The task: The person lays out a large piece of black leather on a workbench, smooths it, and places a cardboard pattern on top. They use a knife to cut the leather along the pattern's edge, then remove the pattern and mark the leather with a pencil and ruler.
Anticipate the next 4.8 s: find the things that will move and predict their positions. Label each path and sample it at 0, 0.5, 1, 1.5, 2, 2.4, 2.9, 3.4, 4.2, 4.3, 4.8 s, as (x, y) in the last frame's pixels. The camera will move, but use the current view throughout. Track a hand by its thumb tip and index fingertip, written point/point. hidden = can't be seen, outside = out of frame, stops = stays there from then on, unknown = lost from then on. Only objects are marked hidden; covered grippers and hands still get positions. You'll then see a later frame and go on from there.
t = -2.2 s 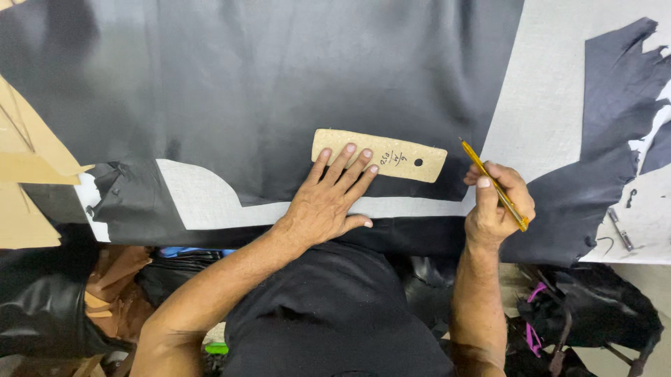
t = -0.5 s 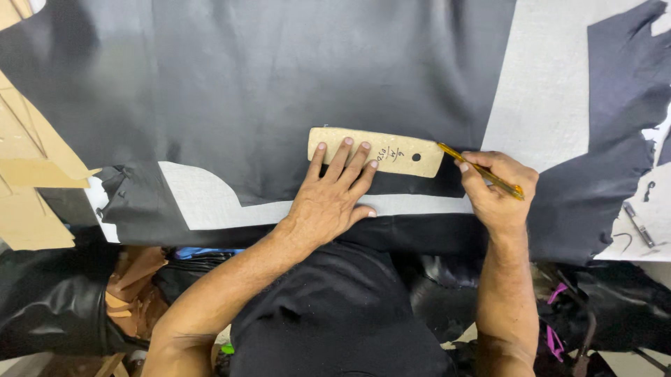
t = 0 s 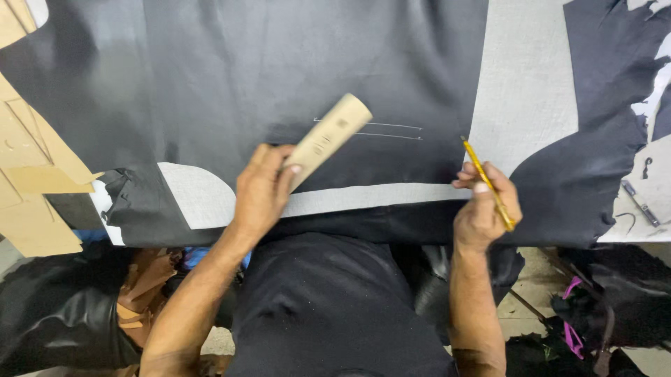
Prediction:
small cardboard strip template with hole: (325, 141) (384, 131) (390, 132) (390, 127) (275, 118) (282, 115) (282, 112) (261, 120) (30, 149) stops
yellow marking pen: (488, 183) (439, 163) (436, 163) (435, 168) (353, 165) (316, 148) (310, 156) (390, 191) (354, 162) (353, 162) (513, 100)
left hand: (299, 166)/(295, 145) (373, 162)/(359, 120) (382, 155)/(367, 114) (383, 152)/(366, 111) (260, 148)/(236, 108) (267, 143)/(241, 103) (268, 140)/(242, 100) (249, 147)/(226, 108) (161, 162)/(133, 144) (162, 161)/(135, 144) (148, 166)/(120, 152)
right hand: (484, 180)/(489, 166) (429, 152)/(432, 141) (425, 149)/(427, 139) (427, 154)/(426, 147) (344, 156)/(344, 144) (302, 137)/(304, 126) (299, 142)/(298, 138) (381, 185)/(389, 170) (350, 170)/(351, 173) (350, 171)/(353, 175) (461, 103)/(478, 90)

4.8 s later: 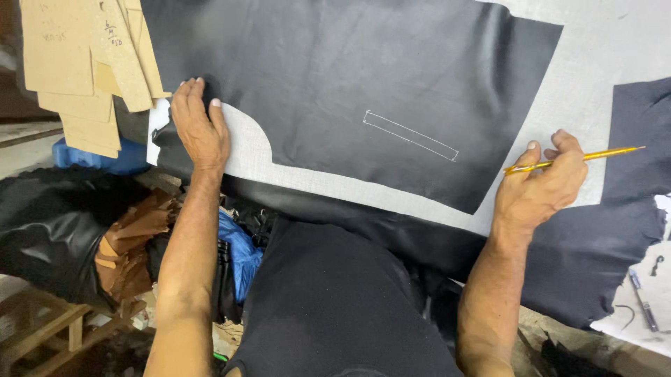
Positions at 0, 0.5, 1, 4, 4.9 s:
yellow marking pen: (574, 159) (529, 174) (503, 239) (440, 189) (429, 189)
cut black leather panel: (335, 79) (325, 77) (339, 90) outside outside
left hand: (216, 103)/(200, 81) (206, 95)/(194, 78) (298, 163)/(280, 169) outside unknown
right hand: (523, 148)/(544, 141) (501, 158)/(513, 162) (473, 218)/(490, 226) (429, 162)/(435, 159) (418, 173)/(444, 168)

